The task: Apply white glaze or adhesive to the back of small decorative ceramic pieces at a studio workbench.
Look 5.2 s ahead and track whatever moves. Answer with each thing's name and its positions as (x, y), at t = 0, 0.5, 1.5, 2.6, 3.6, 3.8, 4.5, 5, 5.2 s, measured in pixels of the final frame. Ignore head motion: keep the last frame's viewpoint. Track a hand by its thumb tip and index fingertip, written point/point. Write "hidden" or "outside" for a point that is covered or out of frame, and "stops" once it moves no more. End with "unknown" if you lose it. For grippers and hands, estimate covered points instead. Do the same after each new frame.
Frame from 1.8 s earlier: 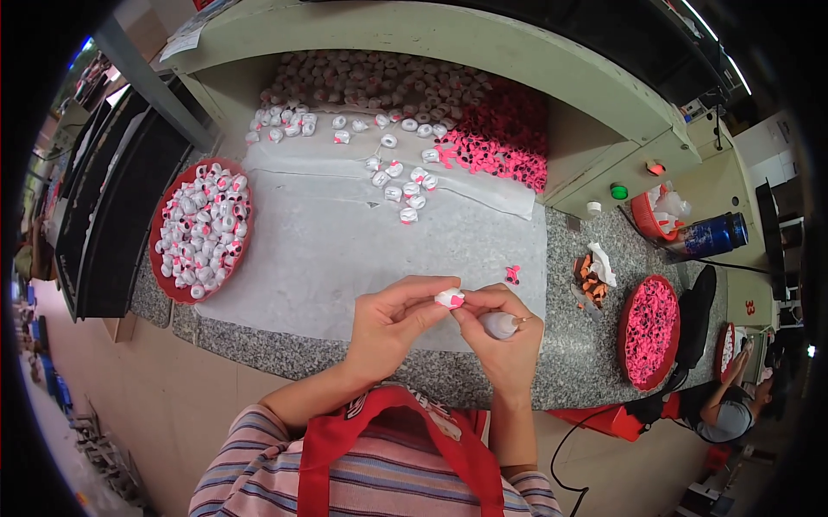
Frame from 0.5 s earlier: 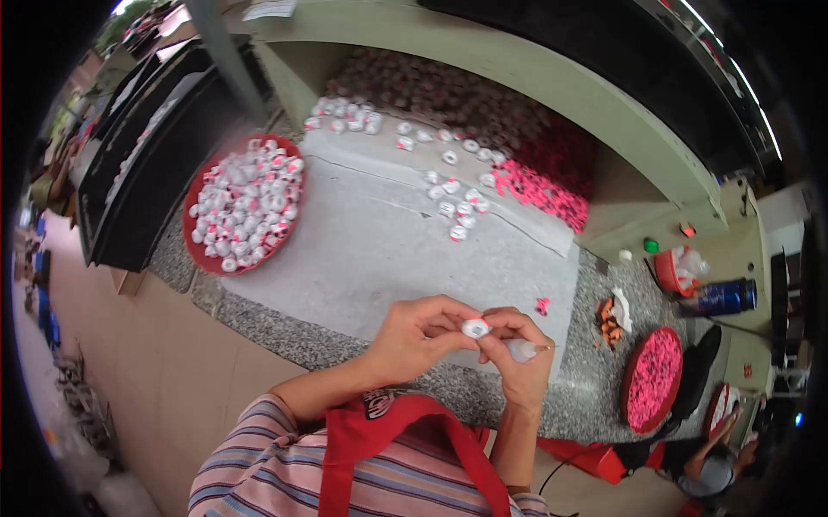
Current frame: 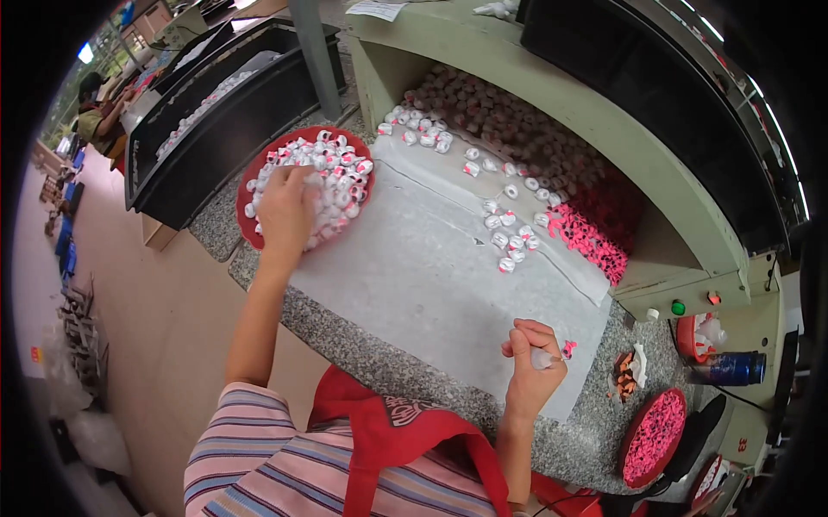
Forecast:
translucent glue bottle: (541, 358) (556, 388) (561, 416) (566, 418) (585, 405) (603, 389) (578, 387) (566, 387) (560, 389)
small white and pink figurine: (492, 221) (495, 223) (529, 332) (527, 335) (524, 334) (526, 343) (527, 343) (532, 350) (529, 351)
left hand: (317, 185)/(312, 166) (497, 229)/(498, 218) (520, 348)/(536, 316) (517, 348)/(532, 319) (514, 349)/(528, 320) (515, 357)/(531, 329) (517, 355)/(532, 331) (518, 363)/(539, 340) (518, 359)/(540, 340)
right hand: (515, 333)/(517, 331) (536, 374)/(560, 361) (547, 405)/(573, 396) (553, 403)/(569, 395) (587, 396)/(588, 390) (594, 378)/(597, 371) (545, 367)/(552, 353) (532, 363)/(544, 361) (526, 364)/(543, 354)

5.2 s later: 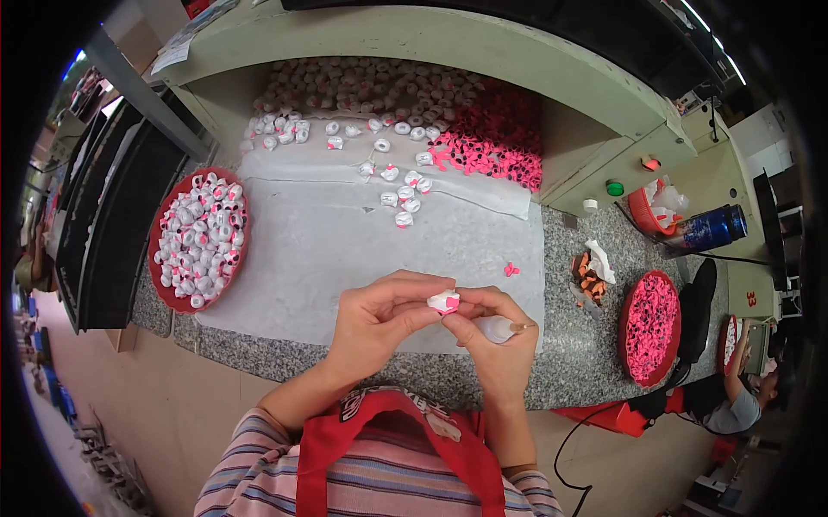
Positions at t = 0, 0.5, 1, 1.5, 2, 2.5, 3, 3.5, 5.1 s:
translucent glue bottle: (498, 328) (495, 326) (469, 306) (425, 294) (481, 327) (514, 331) (490, 359) (486, 364) (501, 370)
small white and pink figurine: (444, 302) (443, 298) (417, 287) hidden hidden hidden hidden hidden hidden
small white and pink figurine: (388, 199) (388, 199) (388, 199) (388, 199) (398, 230) (412, 276) (423, 282) (419, 284) (421, 291)
tiny pink and black insert: (452, 305) (450, 302) (425, 288) hidden hidden hidden hidden hidden hidden
left hand: (434, 316)/(446, 287) (432, 303)/(444, 286) (408, 295)/(416, 274) (207, 236)/(206, 218) (383, 203)/(394, 185) (417, 296)/(419, 254) (421, 297)/(419, 265) (414, 294)/(418, 268) (418, 311)/(415, 273)
right hand: (448, 316)/(463, 298) (446, 314)/(457, 295) (424, 300)/(433, 287) (392, 289)/(393, 267) (443, 319)/(452, 292) (493, 338)/(518, 305) (469, 352)/(490, 331) (466, 351)/(478, 334) (480, 362)/(490, 343)

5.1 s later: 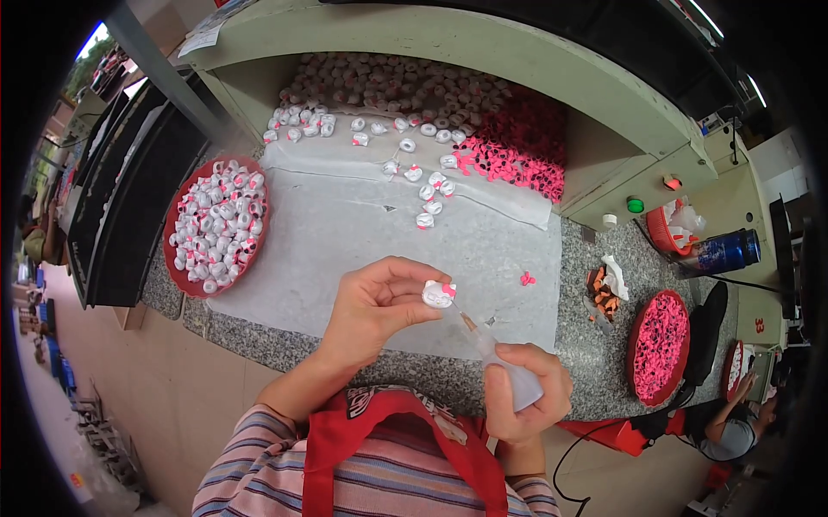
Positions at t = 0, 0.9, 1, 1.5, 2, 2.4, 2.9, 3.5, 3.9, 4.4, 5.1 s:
translucent glue bottle: (512, 377) (538, 272) (540, 274) (511, 314) (506, 326) (496, 320) (478, 312) (456, 300) (495, 327) (512, 308) (499, 362)
small white and pink figurine: (439, 293) (451, 296) (449, 296) (452, 292) (457, 304) (447, 298) (425, 292) hidden hidden hidden hidden
small white and pink figurine: (360, 138) (360, 138) (360, 138) (360, 138) (360, 138) (360, 138) (360, 138) (360, 138) (360, 139) (438, 278) (438, 290)
tiny pink and black insert: hidden hidden hidden (455, 300) (463, 308) (453, 302) (437, 294) hidden hidden hidden hidden
left hand: (435, 313)/(435, 276) (442, 316)/(449, 277) (442, 315)/(448, 277) (444, 305)/(452, 275) (447, 311)/(460, 294) (440, 306)/(452, 287) (415, 299)/(423, 273) (234, 192)/(228, 177) (358, 152)/(369, 136) (439, 290)/(453, 255) (437, 306)/(440, 273)
right hand: (492, 368)/(503, 349) (529, 280)/(539, 273) (529, 281)/(539, 275) (468, 304)/(475, 301) (463, 314)/(479, 309) (456, 310)/(465, 296) (436, 306)/(438, 288) (421, 293)/(425, 272) (459, 313)/(467, 290) (500, 319)/(519, 291) (483, 354)/(496, 337)

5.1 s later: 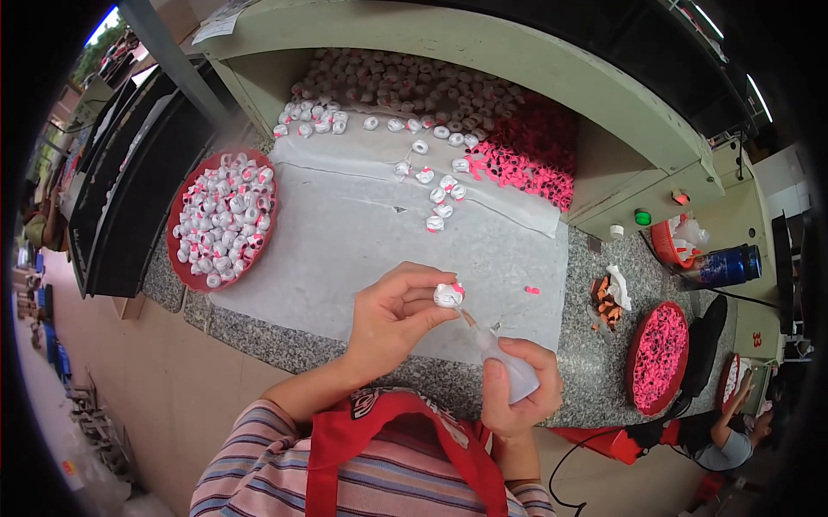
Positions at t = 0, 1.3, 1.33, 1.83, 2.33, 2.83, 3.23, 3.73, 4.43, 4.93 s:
translucent glue bottle: (507, 368) (515, 373) (515, 374) (506, 368) (508, 369) (560, 322) (546, 297) (517, 335) (506, 340) (509, 338)
small white and pink figurine: (449, 295) (449, 293) (449, 293) (452, 294) (455, 295) (458, 296) (462, 304) (473, 314) (464, 311) (466, 314)
tiny pink and black insert: (532, 290) (532, 290) (532, 290) (532, 290) (532, 290) (532, 290) (529, 286) (471, 322) (471, 316) (466, 312)
right hand: (491, 360)/(505, 344) (492, 362)/(511, 346) (493, 362)/(512, 346) (487, 358)/(501, 339) (495, 358)/(504, 340) (552, 319)/(554, 308) (531, 295)/(538, 289) (484, 326)/(492, 322) (471, 325)/(478, 313) (461, 331)/(475, 313)

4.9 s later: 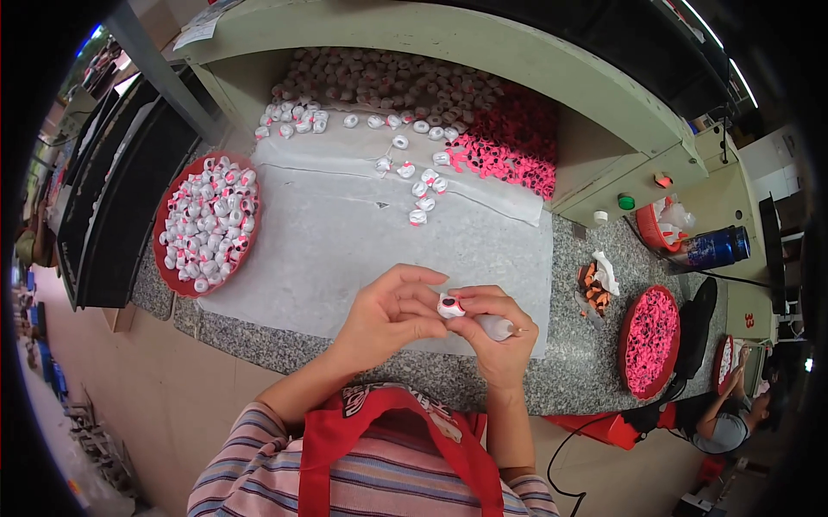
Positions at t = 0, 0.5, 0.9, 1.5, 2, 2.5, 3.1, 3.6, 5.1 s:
translucent glue bottle: (495, 327) (472, 315) (433, 296) (480, 288) (454, 306) (488, 313) (616, 284) (526, 329) (509, 338)
small white and pink figurine: (450, 305) (425, 307) (381, 284) (226, 221) (259, 241) (414, 295) (472, 295) (494, 308) (461, 306)
tiny pink and black insert: (450, 302) (419, 309) (373, 289) (227, 222) (258, 245) (416, 298) (479, 300) hidden (469, 306)
crumpled white tissue: (604, 273) (604, 273) (604, 273) (604, 273) (604, 273) (602, 269) (600, 265) (506, 282) (533, 272)
orange and black striped cloth: (594, 288) (594, 288) (594, 288) (594, 288) (594, 288) (594, 288) (589, 286) (507, 297) (525, 297)
left hand: (433, 314)/(441, 288) (416, 319)/(419, 292) (370, 296)/(374, 275) (221, 230)/(209, 212) (262, 256)/(248, 236) (400, 301)/(410, 286) (463, 298)/(475, 284) (483, 313)/(494, 295) (455, 319)/(463, 295)
right hand: (447, 322)/(459, 303) (428, 311)/(433, 293) (387, 287)/(396, 286) (444, 275)/(448, 281) (417, 299)/(426, 302) (465, 297)/(472, 292) (603, 281)/(617, 280) (523, 302)/(532, 295) (484, 309)/(492, 304)

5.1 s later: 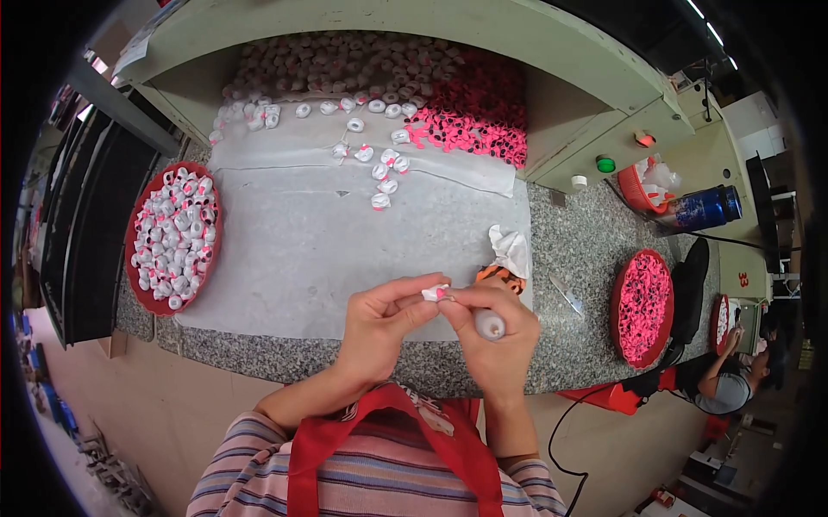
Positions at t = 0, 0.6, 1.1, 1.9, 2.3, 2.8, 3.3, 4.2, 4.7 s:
translucent glue bottle: (489, 324) (495, 317) (534, 291) (509, 284) (543, 286) (482, 347) (468, 336) (543, 297) (504, 317)
crumpled white tissue: (508, 249) (508, 249) (510, 248) (509, 244) (510, 248) (434, 286) (433, 292) (587, 224) (587, 224)
orange and black striped cloth: (499, 278) (499, 278) (495, 281) (484, 275) (500, 276) (435, 338) (443, 327) (583, 275) (583, 275)
small red scraper: hidden hidden hidden hidden hidden hidden hidden (496, 299) (445, 321)
left hand: (430, 308)/(437, 281) (426, 307)/(430, 273) (430, 305)/(437, 277) (432, 311)/(437, 280) (436, 309)/(442, 284) (422, 311)/(425, 295) (415, 306)/(419, 287) (421, 309)/(426, 275) (422, 311)/(424, 276)
right hand: (459, 295)/(467, 288) (445, 306)/(451, 292) (511, 274)/(513, 269) (497, 277)/(502, 269) (516, 276)/(519, 269) (464, 321)/(453, 307) (475, 316)/(469, 300) (499, 299)/(510, 276) (452, 317)/(459, 296)

